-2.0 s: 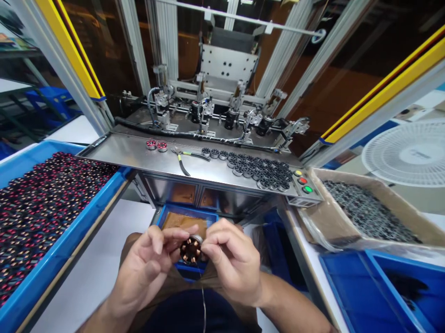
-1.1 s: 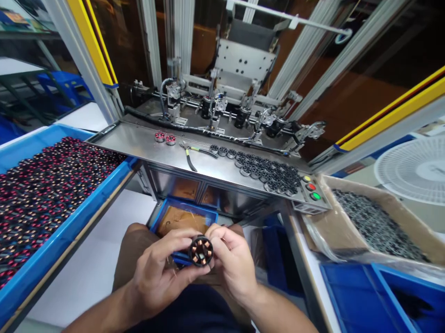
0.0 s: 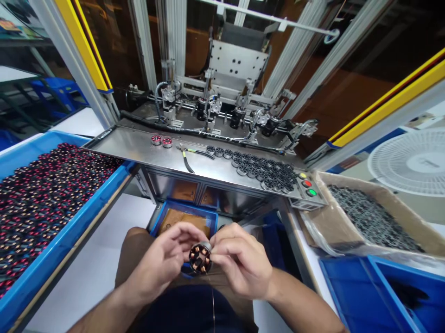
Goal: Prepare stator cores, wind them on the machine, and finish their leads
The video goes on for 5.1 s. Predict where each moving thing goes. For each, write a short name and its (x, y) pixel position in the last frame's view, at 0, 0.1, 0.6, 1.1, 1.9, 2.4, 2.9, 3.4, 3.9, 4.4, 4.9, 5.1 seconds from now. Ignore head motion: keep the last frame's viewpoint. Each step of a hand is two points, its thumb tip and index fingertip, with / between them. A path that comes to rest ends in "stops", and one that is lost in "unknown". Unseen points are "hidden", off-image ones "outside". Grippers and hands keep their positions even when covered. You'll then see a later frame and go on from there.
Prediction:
copper-wound stator: (200, 258) (202, 256) (202, 250) (200, 261) (199, 253) (199, 244) (192, 234) (201, 241) (196, 248) (195, 249) (198, 250) (193, 252)
left hand: (182, 272)/(198, 240) (194, 256)/(207, 246) (199, 258)/(201, 242) (196, 233)/(215, 268) (196, 242)/(212, 264) (198, 262)/(194, 232) (188, 249)/(185, 231) (176, 237)/(174, 206) (196, 259)/(201, 233) (194, 262)/(195, 239) (189, 269)/(185, 232) (181, 268)/(186, 237)
right hand: (216, 256)/(212, 258) (216, 257)/(213, 259) (215, 261)/(211, 252) (215, 254)/(209, 255) (213, 249)/(210, 251) (216, 234)/(214, 242) (196, 252)/(198, 266) (200, 259)/(197, 232) (203, 269)/(204, 241) (207, 247)/(214, 260) (216, 275)/(214, 238) (202, 242)/(205, 248)

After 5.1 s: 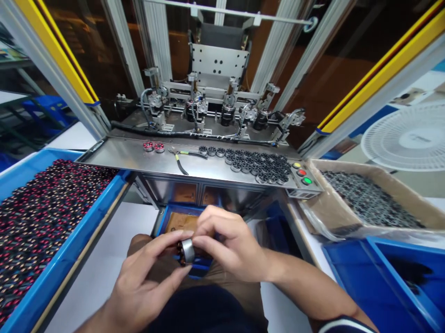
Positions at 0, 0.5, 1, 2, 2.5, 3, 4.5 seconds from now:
copper-wound stator: (186, 251) (161, 242) (146, 239) (170, 236) (169, 235) (167, 239) (170, 251)
green and black cutting pliers: (179, 156) (179, 156) (179, 156) (198, 266) (198, 267) (195, 268) (203, 257)
left hand: (179, 268)/(179, 237) (158, 252)/(158, 234) (141, 243)/(142, 228) (171, 246)/(167, 223) (172, 245)/(168, 223) (163, 247)/(165, 236) (168, 263)/(166, 244)
right hand: (192, 240)/(196, 246) (180, 167)/(185, 152) (178, 162)/(181, 157) (204, 291)/(190, 250) (206, 290)/(187, 253) (209, 295)/(187, 253) (215, 285)/(194, 243)

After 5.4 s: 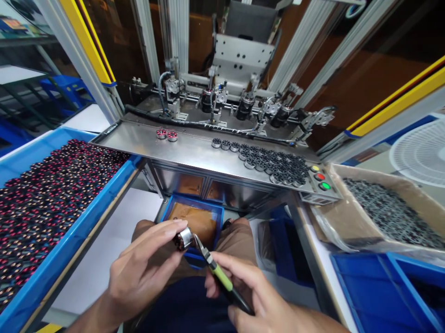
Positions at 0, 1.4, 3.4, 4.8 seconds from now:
copper-wound stator: (184, 238) (157, 223) hidden hidden
red-wound stator: (161, 133) (161, 133) (161, 133) (153, 223)
green and black cutting pliers: (217, 270) (218, 187) (193, 143) (190, 147)
left hand: (177, 245)/(183, 227) (154, 232)/(155, 216) outside (148, 236)/(115, 205)
right hand: (236, 315)/(208, 255) (217, 205)/(211, 177) (187, 149)/(195, 142) (161, 224)/(171, 230)

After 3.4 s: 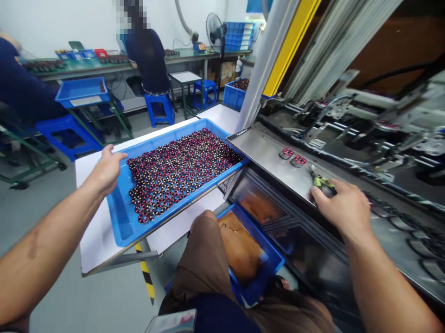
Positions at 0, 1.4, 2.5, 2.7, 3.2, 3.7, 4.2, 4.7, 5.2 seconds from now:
red-wound stator: (286, 153) (291, 267) (323, 323) (328, 318) outside (318, 330) (323, 329) outside outside
green and black cutting pliers: (321, 182) (333, 192) stops
left hand: (131, 151)/(121, 140) (278, 275)/(317, 250) outside/(376, 309) outside/(356, 289) outside/(358, 308) outside/(363, 315) outside/(355, 331) outside outside
right hand: (313, 187)/(326, 182) (340, 303)/(326, 306) outside outside outside outside outside outside outside

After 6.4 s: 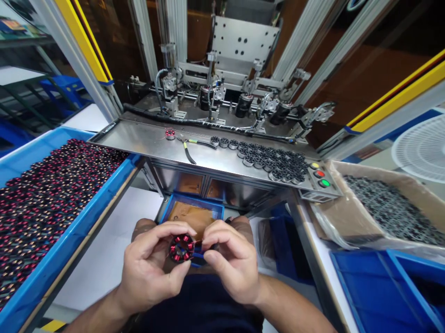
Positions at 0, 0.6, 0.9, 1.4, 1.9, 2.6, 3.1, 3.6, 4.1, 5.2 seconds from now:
red-wound stator: (181, 248) (180, 249) (184, 253) (190, 253) (186, 246) (190, 232) (192, 242) (191, 244) (190, 244) (196, 245)
left hand: (187, 255)/(189, 233) (185, 253)/(185, 231) (191, 265)/(194, 238) (198, 272)/(198, 238) (195, 256)/(183, 237) (175, 245)/(190, 224) (166, 264)/(184, 225) (192, 264)/(183, 241) (192, 259)/(185, 232) (193, 258)/(198, 238)
right hand: (204, 251)/(203, 249) (199, 264)/(196, 269) (201, 281)/(200, 244) (204, 272)/(202, 266) (206, 250)/(200, 253) (210, 236)/(205, 243) (208, 241)/(206, 247) (207, 235)/(207, 249) (201, 233)/(203, 246) (205, 270)/(208, 232)

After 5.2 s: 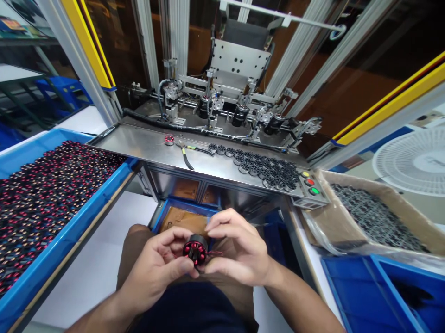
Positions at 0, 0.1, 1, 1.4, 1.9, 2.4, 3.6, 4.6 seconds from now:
red-wound stator: (196, 250) (197, 251) (196, 237) (198, 246) (194, 250) (195, 245) (199, 241) (193, 238)
left hand: (193, 262)/(197, 243) (194, 262)/(198, 243) (188, 258)/(183, 231) (191, 239)/(208, 242) (193, 231)/(214, 268) (186, 253)/(205, 229) (191, 266)/(185, 204) (184, 246)/(197, 230)
right hand: (205, 275)/(209, 236) (204, 267)/(206, 247) (218, 232)/(215, 237) (215, 238)/(211, 246) (213, 240)/(210, 248) (214, 234)/(210, 242) (200, 267)/(195, 233) (208, 260)/(214, 245)

